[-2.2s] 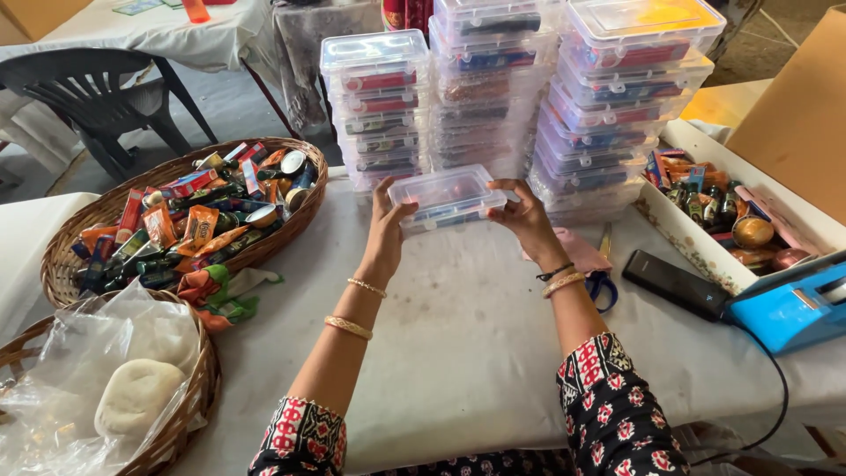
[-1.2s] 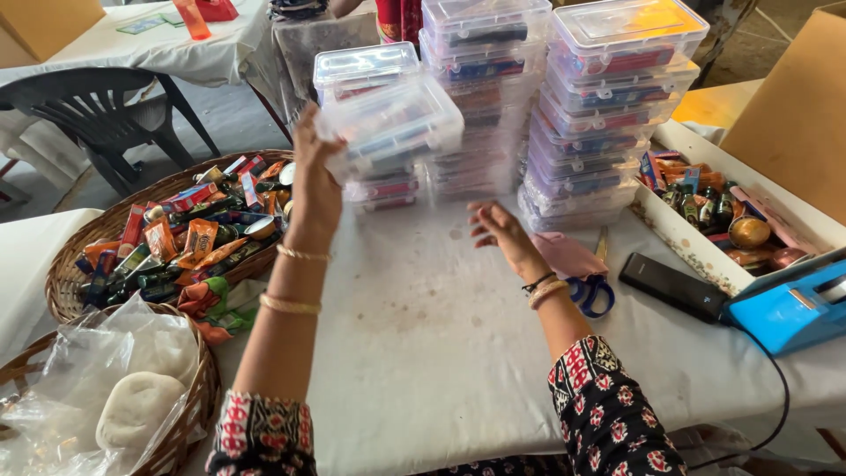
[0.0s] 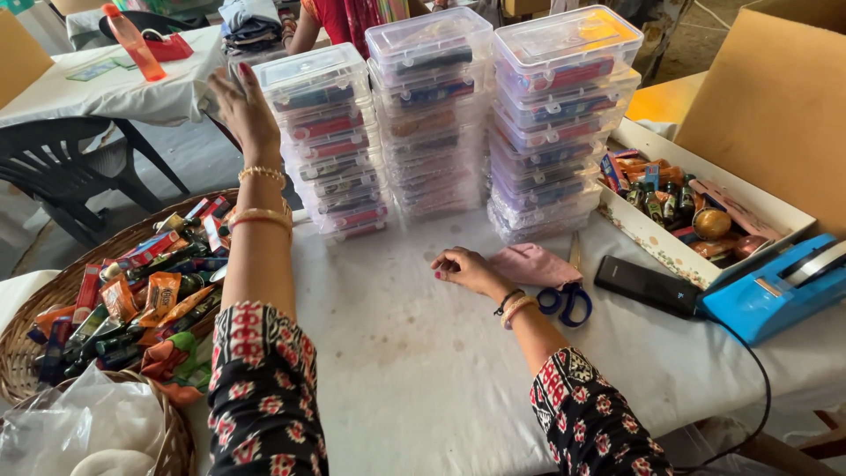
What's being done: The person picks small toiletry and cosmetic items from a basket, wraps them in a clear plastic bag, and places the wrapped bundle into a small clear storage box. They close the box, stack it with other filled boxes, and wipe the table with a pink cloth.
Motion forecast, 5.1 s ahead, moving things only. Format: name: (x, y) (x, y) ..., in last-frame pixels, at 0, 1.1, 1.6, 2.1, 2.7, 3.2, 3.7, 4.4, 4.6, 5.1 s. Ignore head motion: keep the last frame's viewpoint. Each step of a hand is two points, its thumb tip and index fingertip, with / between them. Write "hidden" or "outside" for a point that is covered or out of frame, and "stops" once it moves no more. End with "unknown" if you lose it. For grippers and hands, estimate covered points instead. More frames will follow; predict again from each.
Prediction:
orange miniature packet: hidden hidden hidden hidden hidden hidden hidden hidden (660, 141) (547, 214)
left hand: (244, 64)/(221, 69) (403, 313)/(393, 281) (400, 315)/(390, 281) (399, 315)/(391, 280) (397, 319)/(385, 283) (400, 319)/(388, 282) (399, 314)/(387, 279) (399, 314)/(388, 277) (399, 315)/(388, 279) (444, 330)/(440, 287)
right hand: (434, 275)/(435, 267) (495, 259)/(496, 253) (498, 430)/(499, 391) outside/(566, 454) (658, 218)/(664, 212) (731, 111)/(743, 106) (651, 160)/(658, 156) (632, 178)/(651, 169) (654, 146)/(671, 144) (570, 222)/(559, 199)

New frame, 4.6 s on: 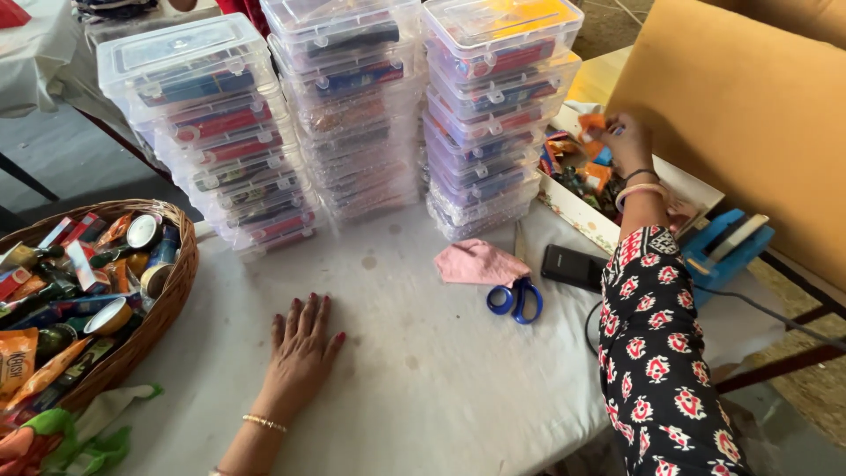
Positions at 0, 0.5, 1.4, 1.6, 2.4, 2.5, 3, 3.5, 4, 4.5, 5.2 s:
orange miniature packet: (594, 126) (496, 217) (338, 319) (341, 323) (337, 332) (337, 332) (334, 327) (323, 318) (307, 373) stops
small dark green bottle: hidden hidden hidden hidden (551, 185) (483, 250) (387, 348) (346, 323) (336, 355) stops
round golden miniature: (655, 223) (655, 223) (655, 223) (655, 223) (655, 223) (655, 223) (655, 223) (575, 247) (490, 272) (365, 324) (363, 324)
red and blue miniature toothpaste box: hidden (523, 259) (597, 166) (591, 165) hidden hidden hidden hidden hidden hidden hidden
left hand: (339, 337)/(322, 297) (393, 356)/(384, 307) (360, 349)/(362, 327) (361, 354)/(355, 323) (358, 341)/(349, 308) (365, 348)/(351, 305) (386, 365)/(388, 327) (346, 335)/(346, 311) (323, 332)/(331, 314) (325, 321)/(313, 319) (318, 325)/(308, 312)
right hand: (587, 130)/(603, 127) (518, 223)/(506, 198) (631, 113)/(638, 115) (642, 120)/(641, 125) (549, 152)/(556, 146) (469, 219)/(469, 213) (447, 238)/(452, 245) (638, 198)/(644, 188) (478, 246)/(476, 247) (341, 297)/(363, 289) (634, 193)/(638, 187)

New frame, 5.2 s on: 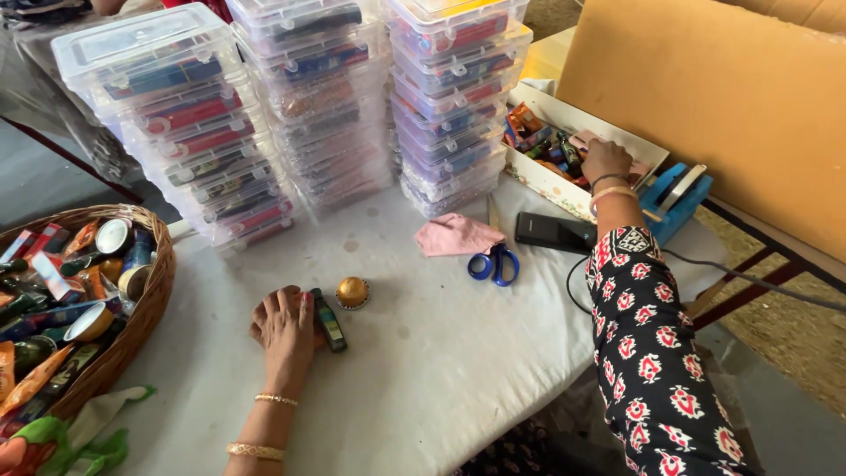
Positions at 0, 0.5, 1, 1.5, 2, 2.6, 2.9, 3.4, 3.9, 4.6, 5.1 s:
red and blue miniature toothpaste box: hidden hidden hidden hidden hidden (524, 118) (554, 139) (253, 331) (272, 318) (160, 347) (168, 389)
pink cloth: (456, 235) (456, 235) (456, 235) (456, 235) (456, 235) (456, 235) (456, 235) (456, 235) (356, 235) (365, 245) (336, 277)
left hand: (309, 298)/(296, 288) (290, 293)/(285, 290) (269, 291)/(273, 289) (249, 297)/(262, 294) (261, 294)/(279, 296) (267, 288)/(285, 291) (285, 283)/(287, 283) (321, 282)/(308, 270) (333, 279)/(307, 263) (239, 266)/(245, 255) (285, 288)/(272, 275)
right hand: (588, 156)/(591, 150) (565, 180)/(573, 162) (561, 156)/(565, 153) (551, 149)/(555, 139) (565, 140)/(571, 140) (545, 104)/(549, 108) (600, 110)/(599, 108) (354, 240)/(350, 229) (364, 235)/(359, 221) (373, 237)/(364, 236) (353, 286)/(341, 275)

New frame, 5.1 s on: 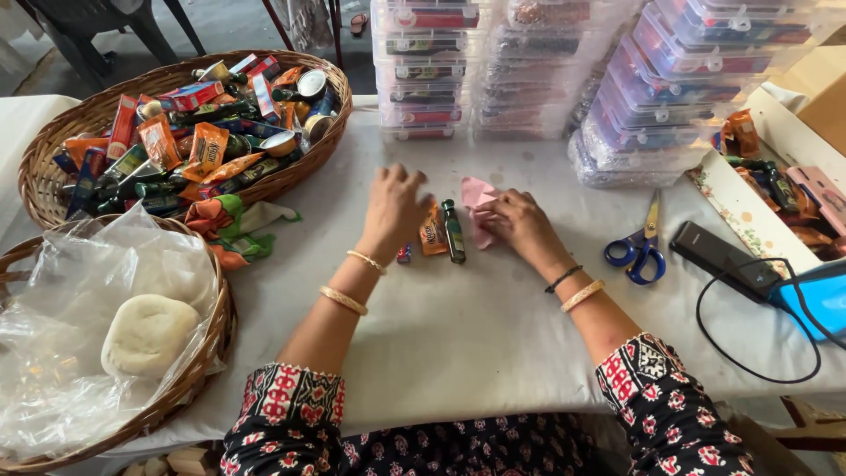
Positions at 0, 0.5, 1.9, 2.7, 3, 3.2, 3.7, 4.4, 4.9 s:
orange miniature packet: (432, 230) (432, 230) (432, 230) (446, 232) (459, 222) (468, 218) (454, 204) (459, 199) (444, 204)
small dark green bottle: (453, 231) (467, 207) (476, 209) (469, 227) stops
round golden miniature: (491, 222) (491, 222) (491, 222) (508, 197) (501, 202) stops
red and blue miniature toothpaste box: (404, 251) (404, 251) (404, 251) (404, 251) (404, 251) (404, 251) (404, 251) (451, 189) (432, 195)
pink cloth: (478, 209) (498, 191) (529, 172) (520, 195) (512, 191) (468, 192) (551, 165) (530, 171) (542, 181)
left hand: (431, 198)/(424, 182) (457, 226)/(463, 199) (470, 202)/(480, 203) (452, 258)/(445, 199) (454, 234)/(462, 178) (469, 229)/(482, 187) (447, 212)/(446, 174) (463, 236)/(462, 193) (450, 228)/(426, 187)
right hand: (487, 224)/(481, 210) (511, 205)/(516, 185) (546, 170)/(537, 179) (508, 214)/(519, 183) (500, 202)/(508, 181) (471, 230)/(474, 199) (552, 170)/(560, 155) (525, 198)/(529, 172) (527, 205)/(531, 187)

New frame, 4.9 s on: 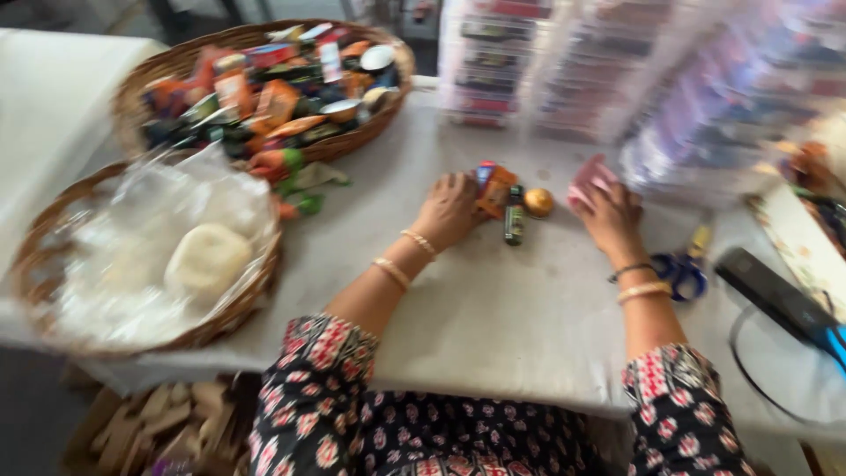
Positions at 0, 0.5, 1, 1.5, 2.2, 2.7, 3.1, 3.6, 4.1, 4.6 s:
pink cloth: (591, 182) (572, 189) (601, 193) stops
small clear plastic bag: hidden hidden hidden (147, 210) (92, 185) (42, 163) (145, 175) (484, 174) (501, 196) (502, 192)
white dough-like lump: (209, 262) (209, 262) (209, 262) (211, 261) (210, 208) (198, 264) (208, 267) stops
left hand: (491, 217)/(473, 174) (401, 288)/(388, 254) (147, 256)/(125, 236) (144, 244)/(134, 246) (66, 215)/(56, 213) outside (59, 250)/(45, 245) (447, 172)/(444, 170) (475, 171)/(468, 180) (476, 169)/(464, 176)
right hand: (572, 205)/(578, 187) (565, 192)/(579, 177) (449, 209)/(439, 192) (189, 300)/(172, 229) (200, 214)/(203, 173) (179, 304)/(173, 241) (295, 176)/(281, 157) (526, 175)/(527, 153) (540, 177)/(548, 170) (535, 183)/(550, 170)

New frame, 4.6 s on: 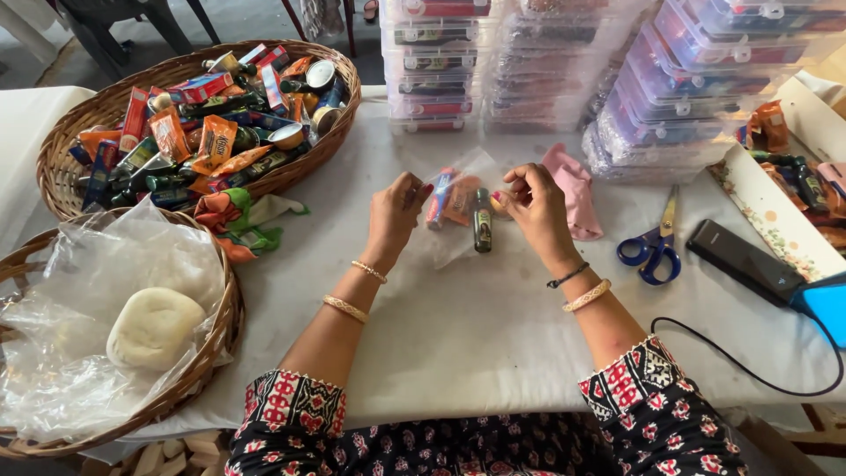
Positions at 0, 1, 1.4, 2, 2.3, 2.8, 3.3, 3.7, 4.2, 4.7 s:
small clear plastic bag: (463, 208) (452, 219) (453, 208) (475, 186) (482, 184) (470, 203) (463, 202) (466, 222) (477, 238) (488, 229)
left hand: (432, 186)/(421, 194) (426, 186)/(424, 182) (414, 168)/(415, 170) (434, 194)/(432, 178) (432, 187)/(435, 177) (422, 181)/(418, 178) (404, 168)/(400, 171) (412, 180)/(412, 179) (430, 185)/(442, 179) (444, 196)/(447, 195)
right hand: (495, 194)/(508, 181) (485, 222)/(471, 208) (490, 207)/(477, 205) (547, 163)/(507, 156) (550, 164)/(507, 160) (515, 180)/(469, 185) (511, 184)/(467, 191) (470, 253)/(440, 229) (446, 246)/(432, 190) (461, 240)/(457, 177)

